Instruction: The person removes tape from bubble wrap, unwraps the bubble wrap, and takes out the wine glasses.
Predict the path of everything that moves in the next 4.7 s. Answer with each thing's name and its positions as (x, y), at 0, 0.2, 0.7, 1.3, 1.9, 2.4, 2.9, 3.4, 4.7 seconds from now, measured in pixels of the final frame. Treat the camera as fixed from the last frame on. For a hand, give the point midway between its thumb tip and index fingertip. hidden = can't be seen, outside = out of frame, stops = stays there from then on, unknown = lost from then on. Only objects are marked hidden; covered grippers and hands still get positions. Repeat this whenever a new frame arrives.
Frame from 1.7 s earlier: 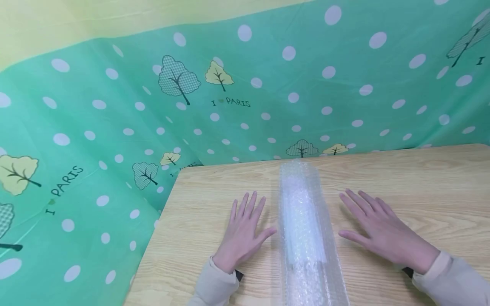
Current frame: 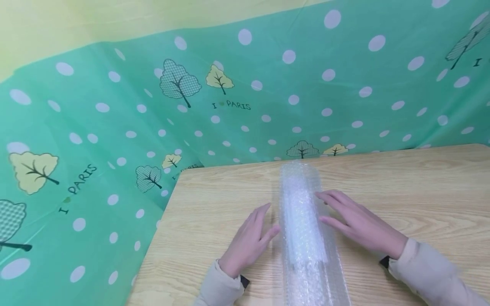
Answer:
left hand: (271, 215) (273, 217) (280, 221) (282, 222) (284, 224) (284, 225) (284, 225) (284, 225) (287, 210)
right hand: (317, 206) (316, 205) (313, 209) (311, 215) stops

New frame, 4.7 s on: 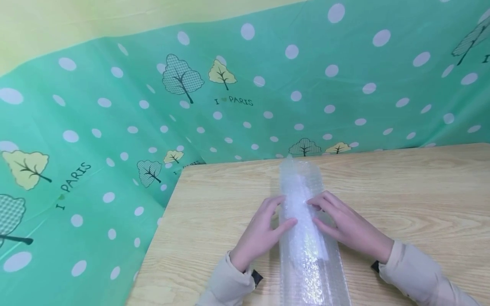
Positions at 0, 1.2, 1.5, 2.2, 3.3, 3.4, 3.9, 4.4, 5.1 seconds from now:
left hand: (288, 208) (288, 209) (285, 209) (281, 209) (277, 210) (276, 210) (274, 210) (272, 209) (268, 209)
right hand: (310, 214) (311, 220) (312, 222) (312, 219) (313, 220) (313, 219) (318, 217) (321, 215) (329, 214)

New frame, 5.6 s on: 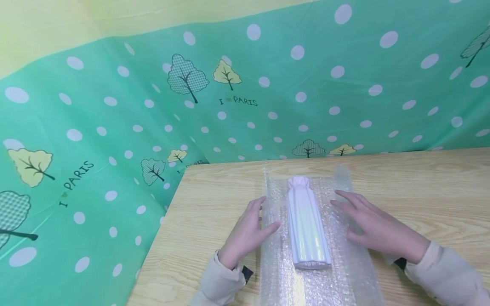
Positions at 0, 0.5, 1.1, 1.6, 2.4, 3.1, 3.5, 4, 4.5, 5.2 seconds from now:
left hand: (270, 210) (268, 212) (265, 213) (261, 215) (257, 215) (255, 215) (251, 216) (246, 217) (241, 215) (234, 213)
right hand: (339, 217) (343, 218) (346, 219) (350, 218) (355, 218) (360, 220) (364, 221) (367, 220) (374, 217) (380, 213)

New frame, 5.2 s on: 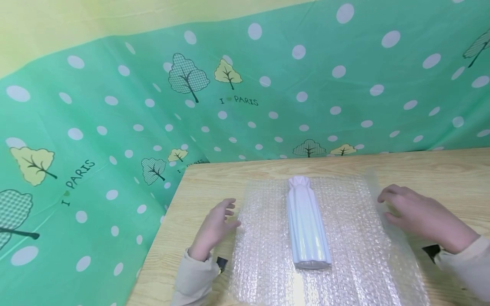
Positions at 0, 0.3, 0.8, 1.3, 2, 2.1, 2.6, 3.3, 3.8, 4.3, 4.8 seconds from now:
left hand: (234, 213) (233, 211) (233, 206) (247, 198) (262, 195) (264, 195) (274, 196) (279, 199) (285, 202) (290, 205) (294, 208)
right hand: (381, 213) (381, 212) (371, 209) (358, 204) (341, 200) (339, 199) (329, 193) (322, 197) (317, 201) (313, 205) (312, 207)

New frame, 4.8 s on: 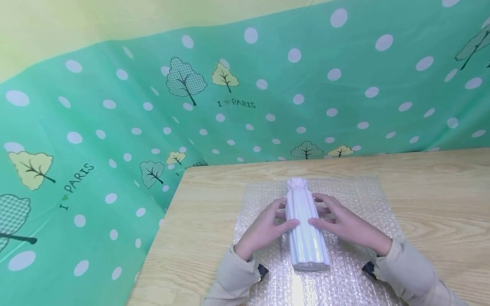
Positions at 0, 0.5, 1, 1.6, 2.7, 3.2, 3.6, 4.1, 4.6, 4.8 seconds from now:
white ribbed vase: (305, 224) (305, 224) (305, 224) (305, 224) (305, 224) (304, 219) (303, 217) (304, 213) stops

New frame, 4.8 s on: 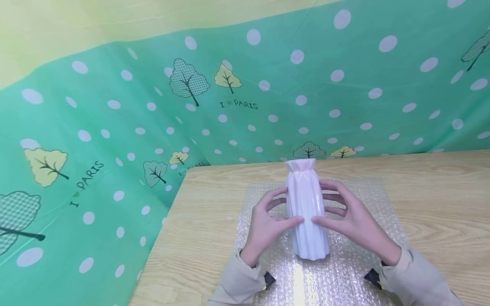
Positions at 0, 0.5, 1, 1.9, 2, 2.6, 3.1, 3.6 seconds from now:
left hand: (293, 205) (296, 204) (295, 204) (293, 210) (292, 212) (292, 217) (289, 224) (288, 223)
right hand: (315, 202) (317, 201) (317, 201) (315, 205) (315, 206) (314, 211) (311, 217) (311, 217)

